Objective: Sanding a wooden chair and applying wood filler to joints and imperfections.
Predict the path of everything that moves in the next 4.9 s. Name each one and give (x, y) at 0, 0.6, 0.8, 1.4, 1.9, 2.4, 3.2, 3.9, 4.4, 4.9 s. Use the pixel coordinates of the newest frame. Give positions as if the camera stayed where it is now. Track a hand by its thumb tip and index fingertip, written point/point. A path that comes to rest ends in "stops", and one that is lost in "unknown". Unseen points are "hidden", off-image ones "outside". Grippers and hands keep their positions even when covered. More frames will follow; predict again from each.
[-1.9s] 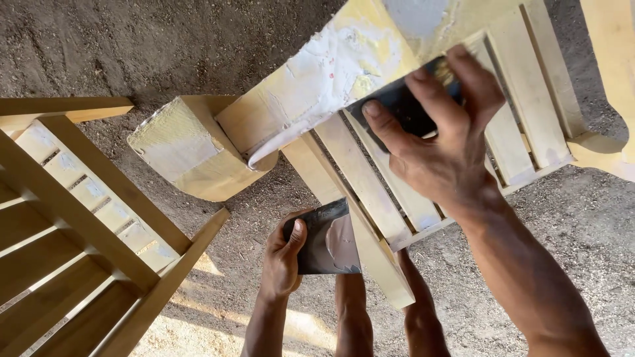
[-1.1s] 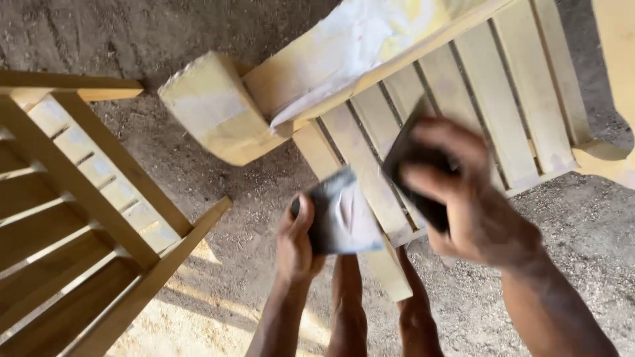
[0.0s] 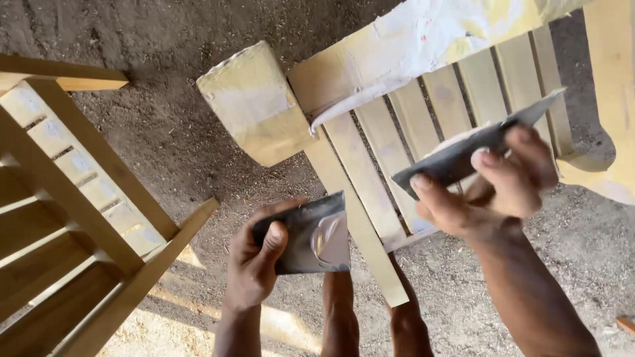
metal scraper with a blob of pink filler: (309, 237) (311, 228) (313, 226) (324, 244) (324, 246) (334, 237) (414, 313) (448, 315) (446, 306) (425, 278)
dark metal putty spreader: (471, 154) (467, 128) (466, 121) (462, 98) (426, 125) (395, 263) outside (389, 30) outside (515, 263)
left hand: (279, 230)/(297, 208) (286, 214)/(304, 201) (289, 213)/(309, 201) (301, 228)/(321, 215) (302, 232)/(320, 220) (302, 228)/(316, 205) (368, 304)/(382, 281) (404, 306)/(415, 280) (401, 298)/(414, 274) (361, 286)/(376, 236)
right hand: (434, 159)/(422, 173) (421, 99)/(473, 91) (417, 74)/(462, 83) (408, 89)/(401, 110) (377, 125)/(369, 142) (386, 295)/(388, 293) outside (481, 135)/(388, 95) (447, 49)/(377, 37) outside/(526, 352)

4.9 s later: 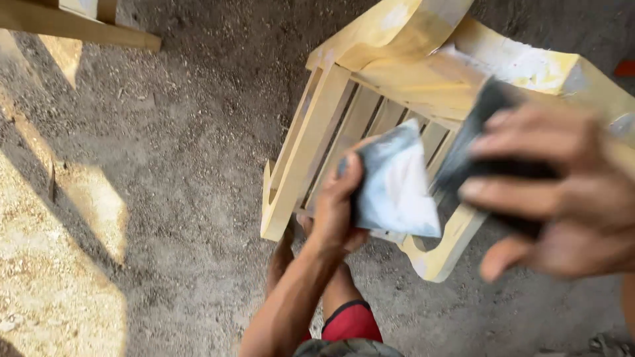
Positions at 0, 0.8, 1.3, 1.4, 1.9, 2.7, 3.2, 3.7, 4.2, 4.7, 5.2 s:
metal scraper with a blob of pink filler: (393, 184) (352, 248) (368, 250) (369, 252) (446, 150) (344, 174) (380, 167) (438, 90) (358, 134) (379, 144) (460, 105)
dark metal putty spreader: (496, 159) (524, 53) (516, 39) (528, 29) (570, 78) (509, 47) outside (575, 25) (519, 45) (591, 4) (584, 32)
left hand: (358, 163)/(380, 149) (324, 229)/(337, 216) (341, 233)/(354, 219) (343, 234)/(356, 220) (393, 136)/(418, 121) (299, 175)/(320, 153) (336, 160)/(350, 138) (360, 79)/(390, 46) (312, 135)/(338, 116) (332, 138)/(357, 126) (394, 99)/(420, 78)
right hand: (486, 273)/(477, 189) (515, 116)/(497, 54) (515, 98)/(488, 48) (526, 87)/(497, 44) (572, 172)/(541, 91) (504, 99)/(486, 55) (583, 61)/(561, 13) (566, 101)/(544, 30) (527, 110)/(499, 63) (608, 50)/(573, 32) (586, 97)/(557, 62)

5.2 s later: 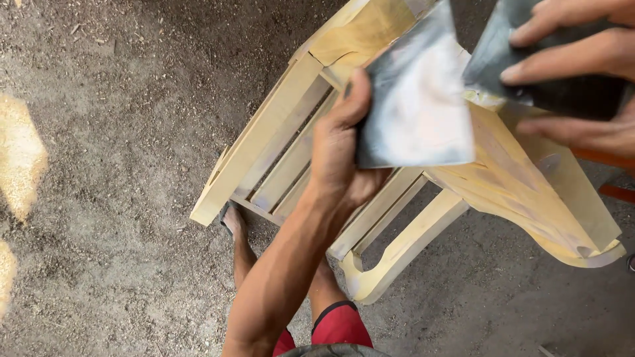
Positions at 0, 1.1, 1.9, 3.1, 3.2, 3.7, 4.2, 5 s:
metal scraper with a blob of pink filler: (417, 101) (337, 145) (271, 201) (151, 171) (150, 169) (158, 211) outside hidden
dark metal putty spreader: (541, 60) (564, 54) (595, 198) (408, 111) (405, 112) (257, 246) (252, 211) outside
left hand: (353, 74)/(385, 66) (294, 126)/(321, 125) (246, 172)/(269, 173) (123, 136)/(150, 152) (120, 134)/(153, 152) (95, 170)/(165, 172) unknown
right hand: (530, 128)/(512, 81) (556, 93)/(525, 76) (487, 248)/(531, 235) (373, 94)/(413, 92) (371, 101)/(405, 90) (256, 271)/(277, 231) (244, 241)/(248, 190) outside

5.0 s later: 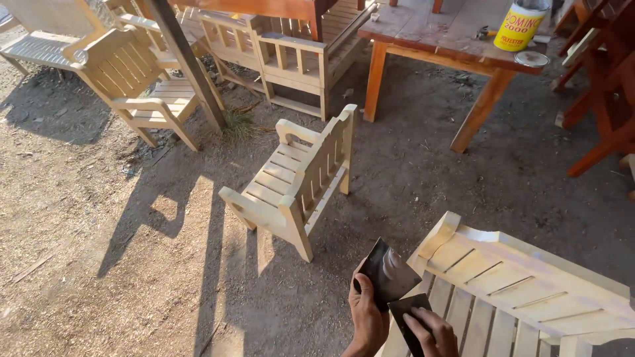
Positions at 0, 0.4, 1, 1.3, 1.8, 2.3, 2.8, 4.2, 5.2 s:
metal scraper with a blob of pink filler: (388, 273) (395, 300) (401, 313) (392, 318) (383, 314) (348, 330) (354, 320) (325, 230) (422, 153)
dark metal putty spreader: (413, 320) (463, 333) (424, 334) (417, 348) (412, 351) (404, 330) (433, 341) (384, 268) (450, 152)
left hand: (358, 278)/(375, 259) (370, 290)/(385, 274) (390, 313)/(400, 296) (376, 314)/(386, 293) (359, 300)/(375, 292) (323, 311)/(341, 298) (336, 309)/(355, 307) (320, 210)/(329, 214) (426, 135)/(430, 150)
right hand: (410, 333)/(408, 318) (453, 346)/(451, 322) outside/(400, 335) outside/(397, 349) outside/(398, 356) (399, 346)/(393, 331) (433, 355)/(421, 333) (389, 267)/(394, 266) (472, 163)/(467, 166)

